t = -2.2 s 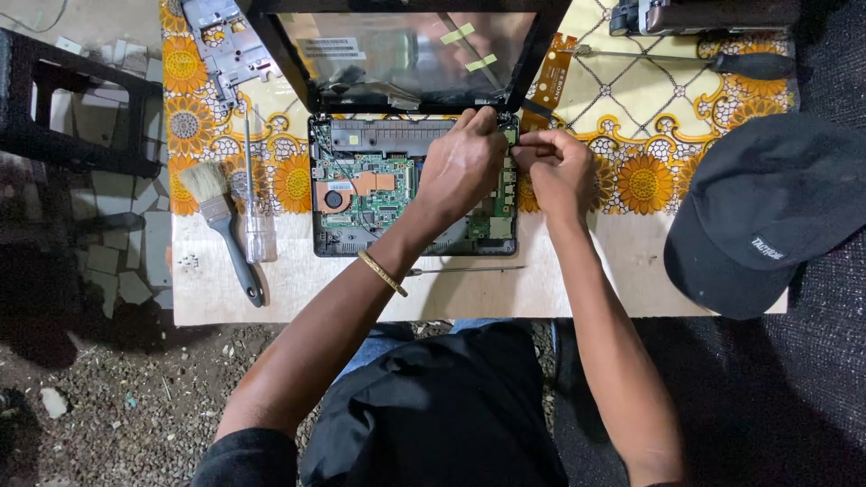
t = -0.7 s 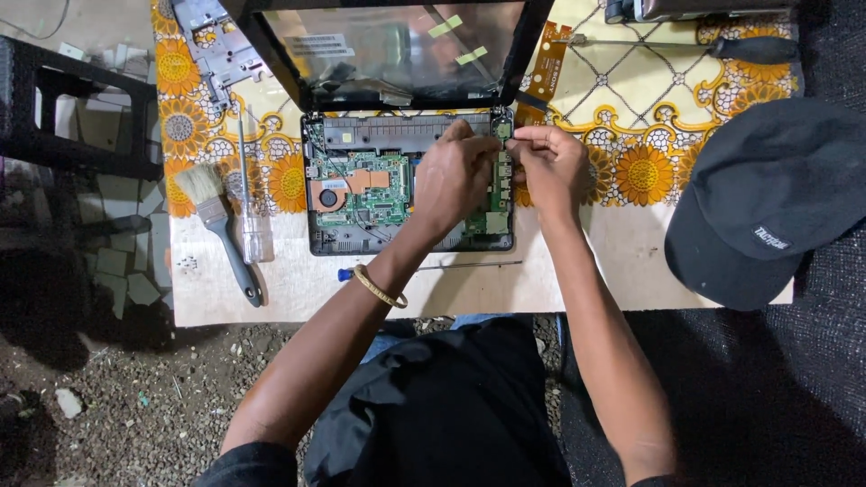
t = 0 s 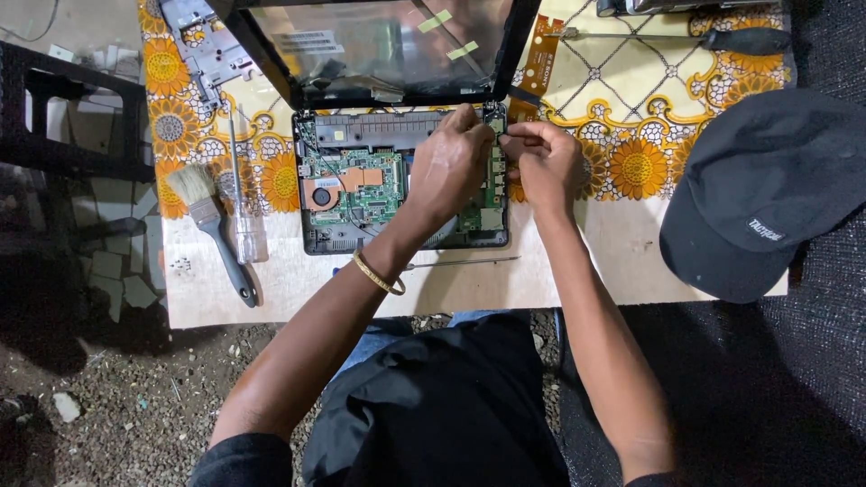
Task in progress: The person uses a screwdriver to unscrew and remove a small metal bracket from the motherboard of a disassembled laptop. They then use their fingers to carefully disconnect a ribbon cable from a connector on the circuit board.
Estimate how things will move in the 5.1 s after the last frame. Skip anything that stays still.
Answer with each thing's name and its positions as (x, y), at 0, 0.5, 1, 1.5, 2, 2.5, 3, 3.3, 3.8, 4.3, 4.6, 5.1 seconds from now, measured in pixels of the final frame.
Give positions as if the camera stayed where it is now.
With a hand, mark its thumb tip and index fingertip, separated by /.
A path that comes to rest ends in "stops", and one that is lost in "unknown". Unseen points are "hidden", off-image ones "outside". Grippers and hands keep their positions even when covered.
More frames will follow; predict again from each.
left hand: (483, 136)/(488, 147) (477, 145)/(483, 146) (474, 134)/(487, 147) (470, 135)/(481, 149) (482, 135)/(477, 146) (489, 129)/(483, 143) (481, 143)/(486, 149) (486, 136)/(486, 147) (481, 138)/(491, 147) (472, 146)/(489, 141) (475, 147)/(489, 127) (382, 347)/(381, 363)
right hand: (499, 139)/(509, 131) (503, 141)/(513, 133) (502, 143)/(510, 133) (509, 144)/(506, 131) (507, 144)/(507, 132) (507, 146)/(506, 132) (498, 138)/(510, 131) (497, 137)/(510, 132) (497, 140)/(511, 130) (506, 137)/(512, 127) (499, 140)/(511, 130) (538, 178)/(541, 162)

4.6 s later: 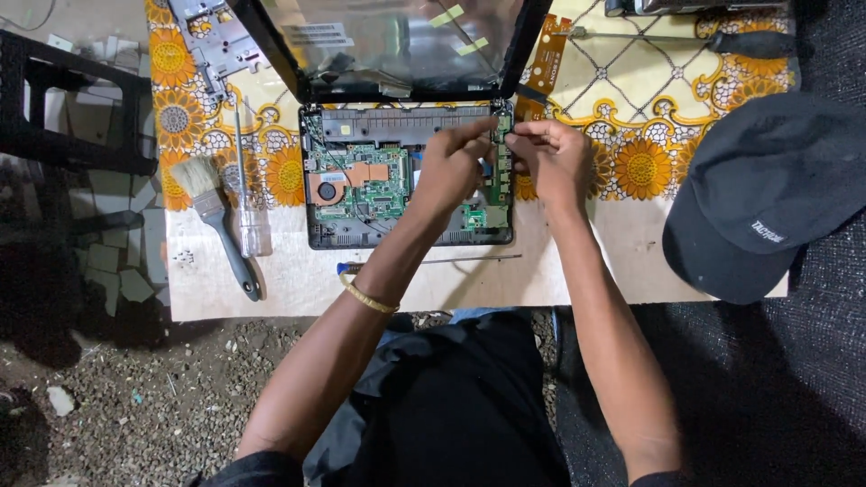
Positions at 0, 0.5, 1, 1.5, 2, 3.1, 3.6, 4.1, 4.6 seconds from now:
left hand: (483, 144)/(497, 125) (385, 343)/(385, 359) (426, 359)/(429, 359) (422, 356)/(427, 358) (348, 302)/(339, 276) (346, 285)/(342, 262) stops
right hand: (505, 138)/(517, 128) (545, 176)/(547, 161) (596, 219)/(600, 206) (550, 229)/(549, 227) (548, 230)/(553, 224) (510, 117)/(520, 106) (505, 127)/(522, 108) stops

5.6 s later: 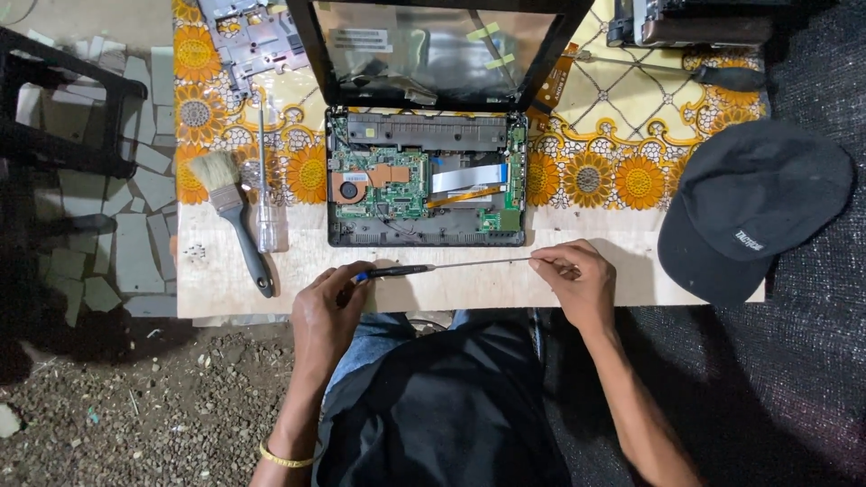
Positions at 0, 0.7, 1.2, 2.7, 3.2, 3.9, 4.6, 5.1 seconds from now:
black precision screwdriver with blue cap: (433, 268) (426, 277) (383, 285) (405, 302) (399, 249) (457, 205) (460, 201) hidden
left hand: (366, 286)/(373, 266) (374, 295)/(374, 278) (266, 305)/(276, 290) (307, 326)/(304, 309) (314, 261)/(309, 258) (465, 206)/(445, 193) (476, 200)/(456, 190) (544, 244)/(559, 181)
right hand: (536, 260)/(537, 254) (538, 255)/(542, 255) (541, 275)/(538, 279) (536, 278)/(524, 281) (547, 254)/(534, 253) (528, 248)/(523, 251) (529, 249)/(524, 252) (532, 248)/(542, 202)

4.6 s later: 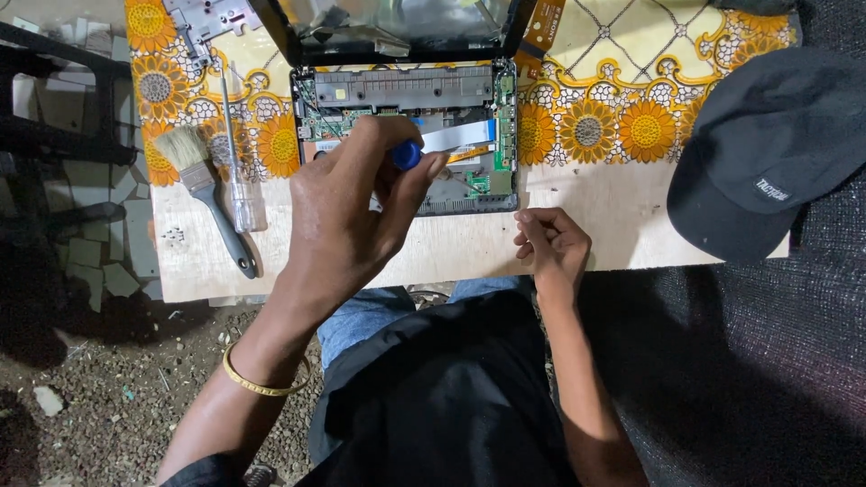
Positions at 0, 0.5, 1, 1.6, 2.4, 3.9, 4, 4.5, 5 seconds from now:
black precision screwdriver with blue cap: (430, 165) hidden hidden (496, 165) hidden (165, 238) (204, 275) (272, 279) (242, 277)
left hand: (438, 162)/(414, 152) (517, 209)/(526, 132) (560, 184)/(555, 159) (534, 186)/(556, 149) (550, 205)/(605, 171) (6, 102)/(37, 99) (111, 155)/(119, 154) (163, 253)/(137, 225) (107, 254)/(80, 235)
right hand: (523, 215)/(518, 218) (516, 214)/(527, 160) (571, 151)/(550, 147) (495, 177)/(537, 198) (508, 181)/(517, 162) (576, 186)/(579, 172) (564, 191)/(568, 181) (564, 185)/(566, 184) (555, 190)/(558, 186)

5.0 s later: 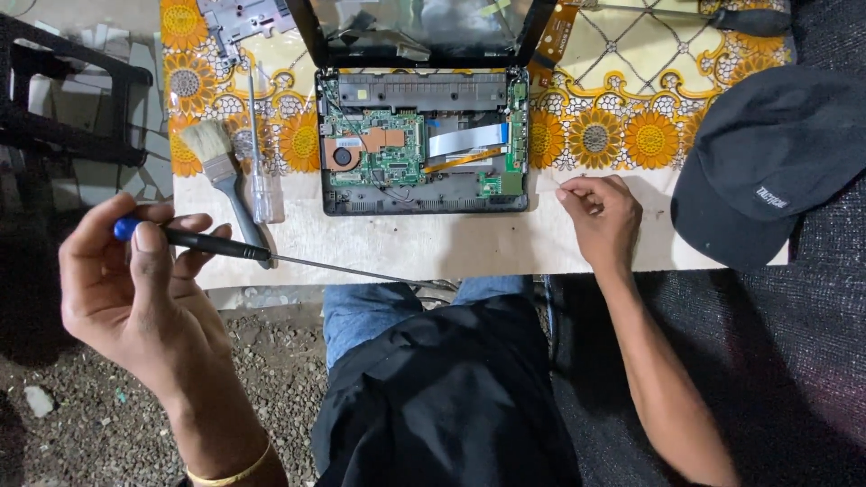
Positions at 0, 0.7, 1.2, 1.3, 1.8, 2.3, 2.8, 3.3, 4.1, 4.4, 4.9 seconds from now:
black precision screwdriver with blue cap: (268, 256) (261, 266) (256, 259) (258, 260) (267, 261) (338, 261) (336, 250) (342, 251) (380, 243) (370, 240) (426, 155)
tiny screw: hidden hidden (551, 234) (546, 233) (541, 242) (535, 252) (527, 264) (518, 262) (512, 234) (496, 226) (512, 168)
left hand: (147, 223)/(122, 205) (144, 238)/(127, 223) (141, 230)/(122, 216) (141, 230)/(124, 219) (159, 235)/(143, 224) (216, 233)/(209, 228) (194, 227)/(182, 218) (212, 228)/(198, 219) (313, 255)/(254, 236) (296, 247)/(234, 227) (404, 151)/(359, 108)
right hand: (562, 193)/(565, 189) (565, 196)/(567, 196) (553, 240)/(558, 235) (553, 239)/(555, 233) (550, 230)/(550, 227) (520, 260)/(524, 238) (534, 270)/(524, 264) (526, 268)/(518, 262) (523, 242)/(516, 232) (534, 241)/(517, 227) (537, 176)/(543, 168)

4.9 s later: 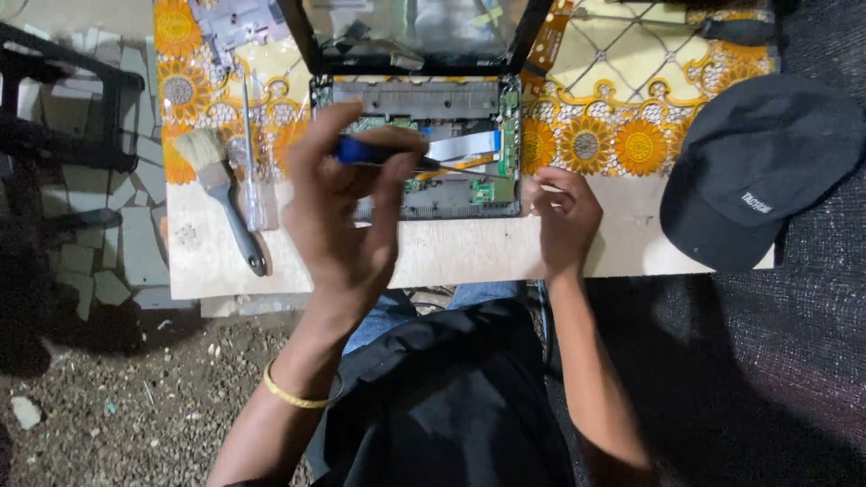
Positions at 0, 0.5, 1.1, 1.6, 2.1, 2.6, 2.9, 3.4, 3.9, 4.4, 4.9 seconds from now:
black precision screwdriver with blue cap: (426, 164) (495, 131) (498, 129) (496, 128) (512, 135) (510, 140) (507, 140) (501, 141) (478, 134) (448, 134) (435, 140)
left hand: (404, 160)/(360, 118) (497, 137)/(495, 93) (502, 136)/(499, 92) (502, 134)/(499, 91) (519, 142)/(523, 93) (514, 150)/(522, 100) (509, 153)/(517, 103) (504, 150)/(508, 105) (482, 137)/(477, 99) (439, 125)/(425, 85) (420, 128)/(406, 92)
right hand: (533, 183)/(539, 175) (516, 174)/(524, 166) (517, 173)/(525, 166) (517, 173)/(526, 166) (518, 171)/(525, 165) (518, 173)/(526, 165) (515, 169)/(526, 164) (513, 171)/(528, 162) (516, 170)/(516, 173) (528, 172)/(529, 169) (535, 164)/(533, 163)

